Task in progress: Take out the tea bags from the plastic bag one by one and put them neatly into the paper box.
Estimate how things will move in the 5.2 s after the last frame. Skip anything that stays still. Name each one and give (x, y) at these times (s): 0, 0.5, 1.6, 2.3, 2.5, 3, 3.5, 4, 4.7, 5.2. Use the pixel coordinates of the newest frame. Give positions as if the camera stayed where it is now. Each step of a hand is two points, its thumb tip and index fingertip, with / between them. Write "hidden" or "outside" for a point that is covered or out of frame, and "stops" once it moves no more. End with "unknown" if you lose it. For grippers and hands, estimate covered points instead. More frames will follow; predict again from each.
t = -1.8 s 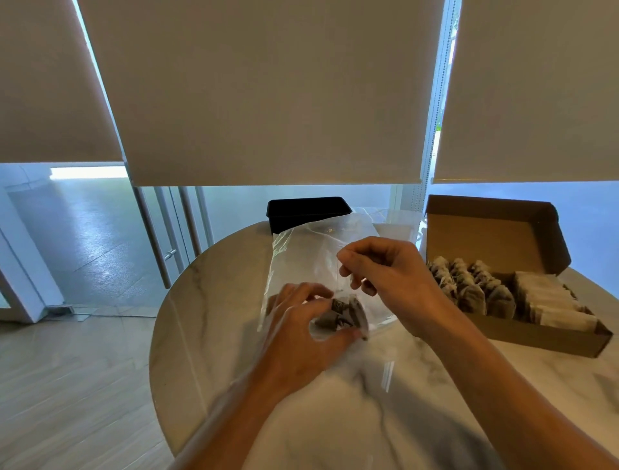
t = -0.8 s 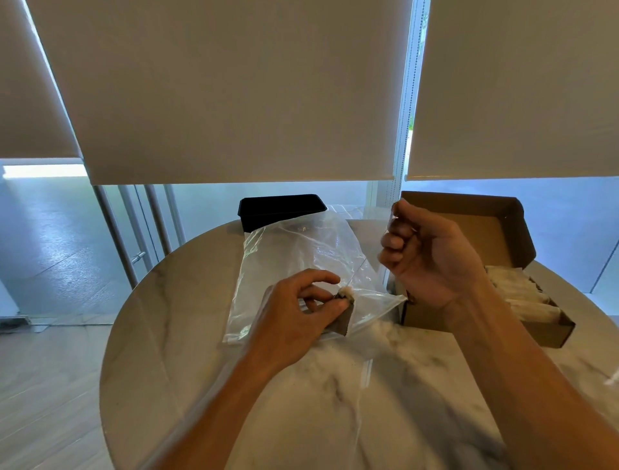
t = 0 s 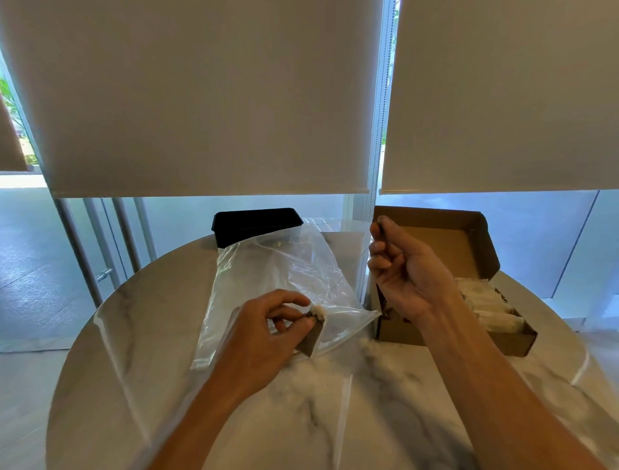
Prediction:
brown tea bag: (310, 333) (300, 327) (448, 274) (443, 281) stops
brown tea bag: hidden hidden (296, 337) (296, 337) (296, 337) (296, 337) (296, 337) (297, 333) (316, 309) (318, 293)
clear plastic bag: (274, 283) (274, 283) (274, 283) (274, 283) (274, 283) (276, 290) (274, 290) (262, 292) (260, 287) (272, 282)
left hand: (314, 318)/(311, 305) (304, 303)/(298, 274) (292, 325)/(301, 313) (293, 329)/(300, 326) (285, 333)/(291, 338) (225, 345)/(249, 337) (236, 356)/(247, 307) (243, 354)/(251, 302) (287, 319)/(285, 299) (325, 296)/(327, 290)
right hand: (381, 223)/(368, 222) (300, 296)/(296, 297) (450, 261)/(445, 252) (443, 273)/(438, 265) (449, 264)/(446, 256) (336, 330)/(334, 331) (304, 359)/(292, 341) (280, 347)/(270, 336) (337, 299)/(327, 293) (311, 337)/(309, 341)

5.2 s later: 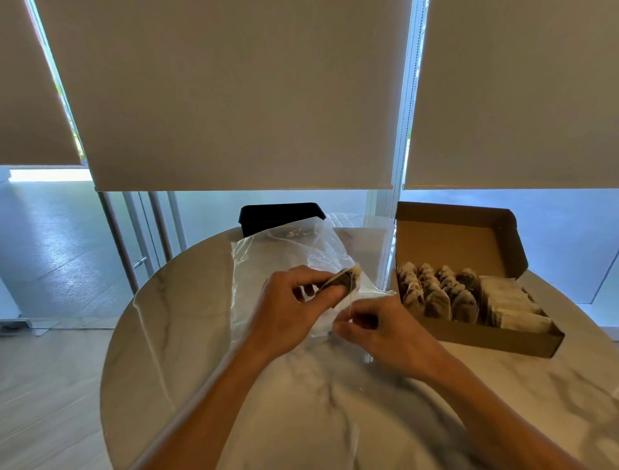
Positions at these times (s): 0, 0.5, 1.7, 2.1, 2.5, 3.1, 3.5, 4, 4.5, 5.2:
brown tea bag: (339, 283) (315, 270) (381, 280) (482, 265) (475, 276) (471, 281) stops
brown tea bag: (299, 322) (299, 322) (299, 322) (299, 322) (299, 322) (299, 322) (299, 322) (299, 322) (297, 320) (309, 305)
left hand: (346, 286)/(347, 281) (316, 270)/(318, 265) (329, 322)/(329, 312) (300, 304)/(320, 304) (301, 304)/(320, 304) (301, 304)/(320, 305) (291, 312)/(305, 322) (271, 310)/(305, 294) (267, 321)/(280, 270) (284, 290)/(288, 293)
right hand: (331, 324)/(329, 328) (370, 324)/(364, 322) (396, 265)/(384, 261) (491, 251)/(482, 247) (476, 261)/(467, 259) (471, 279)/(459, 270) (439, 251)/(435, 240) (332, 302)/(321, 274) (289, 306)/(285, 295) (306, 318)/(301, 306)

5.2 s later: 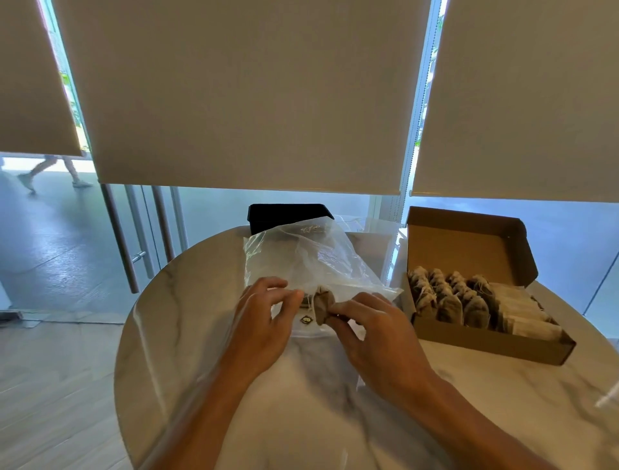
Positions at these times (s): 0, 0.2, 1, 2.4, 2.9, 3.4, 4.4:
brown tea bag: (323, 305) (312, 308) (288, 287) (498, 284) (488, 289) stops
left hand: (303, 289)/(304, 293) (312, 293)/(313, 296) (285, 271)/(296, 284) (270, 306)/(311, 291) (268, 306)/(307, 288) (269, 306)/(308, 288) (288, 323)/(312, 262)
right hand: (325, 318)/(320, 306) (307, 330)/(304, 313) (328, 338)/(327, 344) (505, 270)/(492, 263) (492, 282)/(478, 277) (504, 289)/(486, 268) (317, 301)/(322, 295)

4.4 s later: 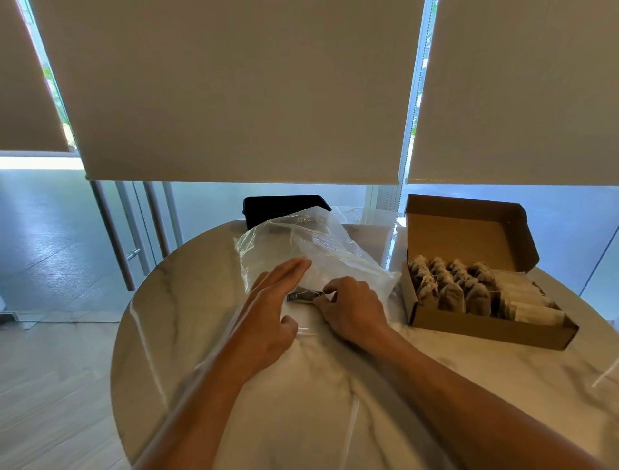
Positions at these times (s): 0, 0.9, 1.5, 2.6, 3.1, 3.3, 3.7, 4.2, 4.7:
brown tea bag: (306, 296) (320, 306) (318, 286) (334, 296) (424, 259) (503, 248) (498, 278) (493, 285) (494, 289)
left hand: (287, 317)/(311, 254) (318, 304)/(322, 285) (319, 290)/(318, 280) (335, 303)/(338, 293) (321, 305)/(317, 281) (298, 308)/(304, 288) (293, 303)/(304, 295) (296, 305)/(305, 297) (297, 305)/(307, 299)
right hand: (316, 293)/(322, 287) (330, 295)/(322, 292) (316, 326)/(312, 331) (342, 297)/(341, 295) (431, 253)/(424, 240) (511, 242)/(504, 234) (502, 271)/(492, 265) (497, 283)/(481, 282) (498, 290)/(484, 288)

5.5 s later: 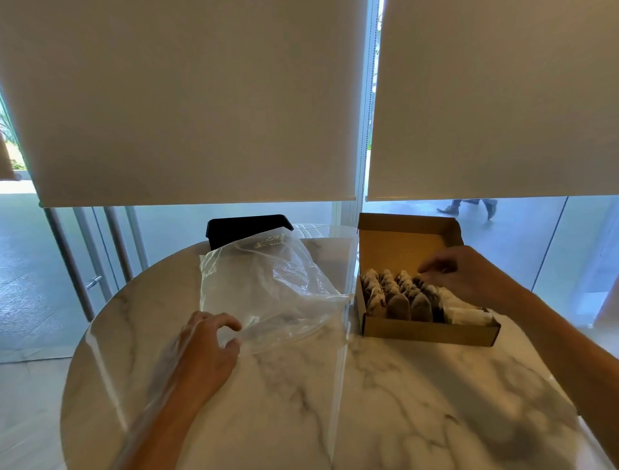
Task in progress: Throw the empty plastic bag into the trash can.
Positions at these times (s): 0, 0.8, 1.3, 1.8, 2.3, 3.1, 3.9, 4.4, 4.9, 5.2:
clear plastic bag: (265, 288) (234, 320) (249, 324) (265, 342) (297, 336) (238, 385) (179, 410) outside outside outside
left hand: (240, 337)/(244, 328) (198, 334)/(198, 325) (193, 326)/(204, 309) (198, 322)/(200, 282) (206, 292)/(210, 290) (159, 415)/(162, 299) (168, 396)/(178, 337) (20, 419)/(25, 343) outside outside
right hand: (420, 276)/(416, 274) (287, 298)/(295, 297) (307, 299)/(299, 294) (331, 294)/(325, 275) (372, 252)/(366, 263) (340, 377)/(316, 316) (271, 320)/(267, 323) outside/(91, 310) outside outside

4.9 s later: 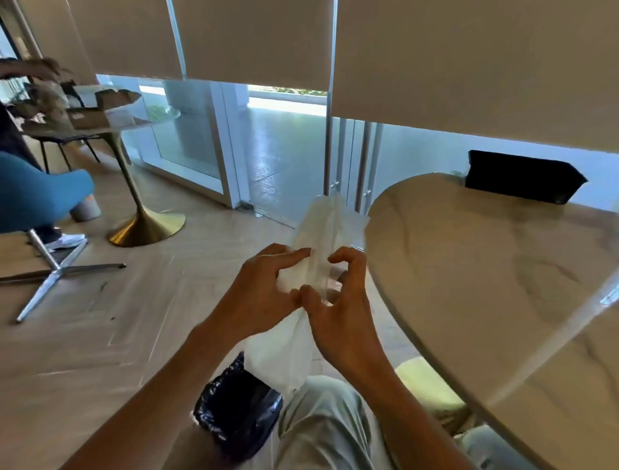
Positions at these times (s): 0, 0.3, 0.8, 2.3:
clear plastic bag: (302, 291) (266, 339) (233, 354) (232, 403)
left hand: (309, 291)/(313, 243) (255, 341)/(264, 287) (226, 340)/(225, 325) (221, 433)/(203, 412)
right hand: (301, 287)/(324, 258) (281, 325)/(277, 293) (243, 340)/(242, 324) (247, 396)/(243, 381)

